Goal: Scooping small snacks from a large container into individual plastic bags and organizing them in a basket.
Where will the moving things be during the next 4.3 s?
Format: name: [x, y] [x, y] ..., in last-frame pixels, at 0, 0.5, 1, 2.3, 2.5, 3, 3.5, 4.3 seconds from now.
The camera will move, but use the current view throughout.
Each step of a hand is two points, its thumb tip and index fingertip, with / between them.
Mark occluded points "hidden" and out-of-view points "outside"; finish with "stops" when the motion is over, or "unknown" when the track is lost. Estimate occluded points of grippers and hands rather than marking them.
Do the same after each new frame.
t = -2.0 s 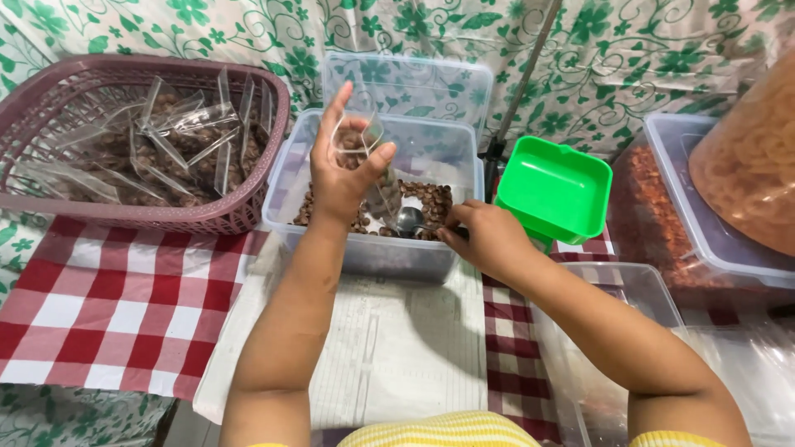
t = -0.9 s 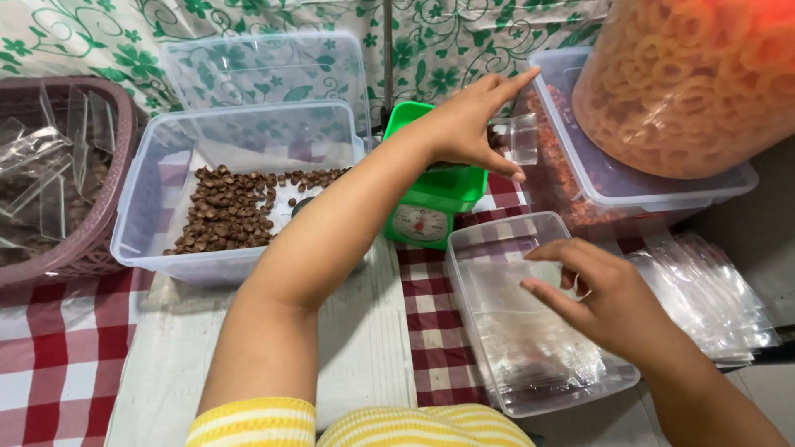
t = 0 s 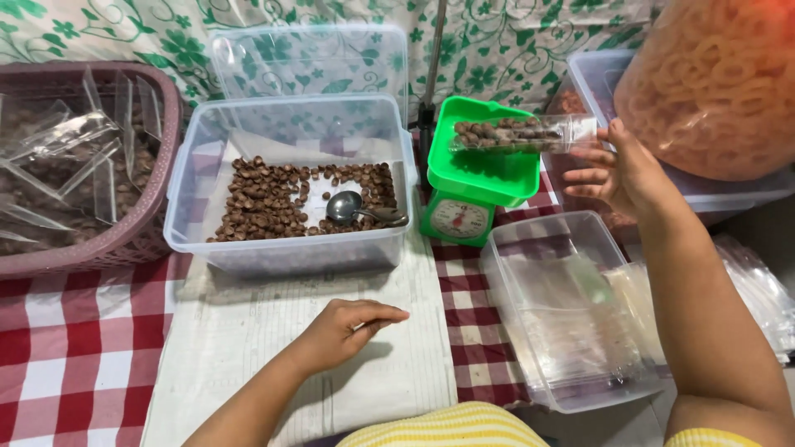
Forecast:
clear plastic bag filled with brown snacks: [515, 134] [516, 134] [442, 297] [402, 309] [401, 309] [400, 310] [399, 307] [389, 320]
left hand: [377, 325]/[404, 316] [393, 346]/[400, 326] [401, 359]/[383, 287] [396, 304]/[399, 299] [396, 303]/[399, 303] [395, 303]/[398, 303] [393, 301]/[396, 300] [369, 306]/[379, 306]
right hand: [614, 121]/[594, 136] [559, 118]/[585, 68] [466, 278]/[441, 274] [404, 305]/[409, 299] [404, 305]/[408, 300] [404, 306]/[406, 299] [402, 304]/[405, 297] [405, 313]/[418, 308]

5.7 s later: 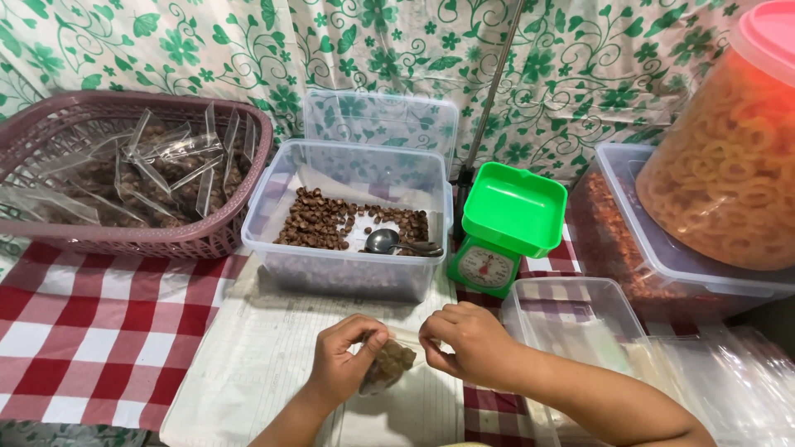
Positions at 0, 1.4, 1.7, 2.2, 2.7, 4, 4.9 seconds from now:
clear plastic bag filled with brown snacks: [389, 361] [386, 401] [379, 414] [366, 424] [360, 439] [245, 271] [114, 120]
left hand: [385, 334]/[388, 336] [383, 383]/[382, 385] [374, 396]/[374, 397] [359, 394]/[357, 405] [345, 397]/[349, 412] [216, 353]/[229, 333] [265, 361]/[272, 356]
right hand: [424, 342]/[429, 343] [410, 377]/[412, 377] [401, 393]/[406, 390] [395, 396]/[391, 391] [399, 394]/[396, 401] [240, 221]/[245, 237] [189, 94]/[179, 73]

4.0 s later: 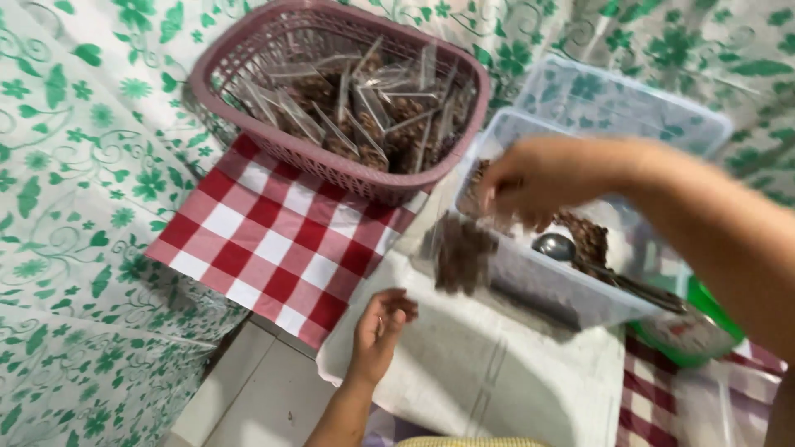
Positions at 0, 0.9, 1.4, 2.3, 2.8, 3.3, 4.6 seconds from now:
clear plastic bag filled with brown snacks: [462, 251] [352, 43] stops
left hand: [400, 313]/[405, 293] [422, 329]/[424, 325] [460, 366]/[461, 363] outside/[601, 444] [571, 421]/[568, 416] [553, 400]/[551, 393] outside/[668, 379]
right hand: [497, 207]/[488, 222] [458, 38]/[455, 12] [707, 300]/[712, 272] outside outside outside outside/[646, 417]

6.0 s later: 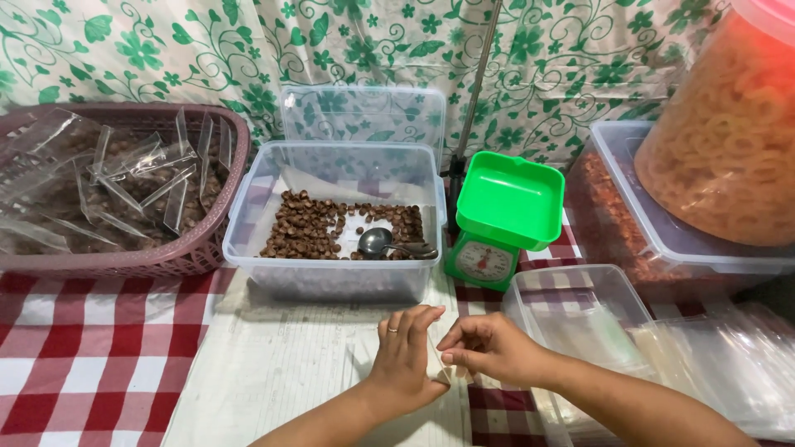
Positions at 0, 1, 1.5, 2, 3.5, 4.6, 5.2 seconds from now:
empty clear plastic bag: [416, 356] [419, 360] [418, 359] [416, 356] [418, 347] [419, 345] [427, 327]
left hand: [441, 378]/[438, 313] [452, 380]/[435, 301] [462, 369]/[436, 298] [466, 365]/[440, 299] [446, 363]/[445, 310] [458, 367]/[463, 316] [420, 335]/[419, 298]
right hand: [442, 358]/[443, 355] [451, 354]/[431, 332] [451, 350]/[431, 334] [449, 347]/[433, 331] [451, 335]/[451, 318] [439, 361]/[436, 359] [442, 350]/[433, 309]

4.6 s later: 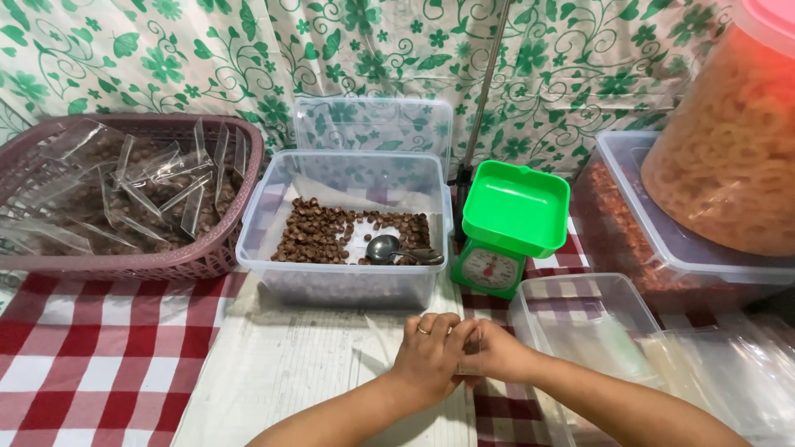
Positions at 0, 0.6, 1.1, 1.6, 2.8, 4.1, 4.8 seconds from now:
empty clear plastic bag: [425, 350] [434, 332] [435, 329] stops
left hand: [464, 374]/[469, 322] [426, 341]/[425, 304] [431, 339]/[420, 304] [409, 330]/[404, 308] [383, 327]/[375, 311] [379, 330]/[375, 329] [372, 319]/[376, 322]
right hand: [445, 367]/[442, 365] [448, 355]/[440, 314] [452, 351]/[444, 316] [452, 352]/[443, 313] [457, 347]/[447, 309] [456, 353]/[445, 314] [454, 355]/[442, 312]

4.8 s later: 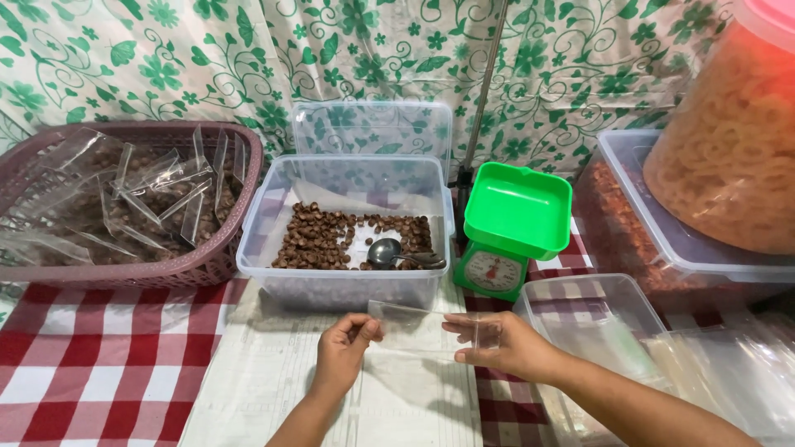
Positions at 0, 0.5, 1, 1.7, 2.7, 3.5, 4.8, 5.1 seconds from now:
left hand: [373, 323]/[378, 326] [375, 332]/[375, 340] [370, 315]/[377, 327] [370, 322]/[380, 329] [381, 351]/[381, 341] [379, 333]/[370, 348] [375, 355]/[360, 332] [383, 363]/[362, 342]
right hand: [457, 359]/[444, 315] [460, 358]/[446, 324] [457, 358]/[443, 321] [458, 361]/[445, 323] [466, 356]/[447, 333] [461, 356]/[446, 321] [468, 352]/[449, 327] [467, 353]/[448, 330]

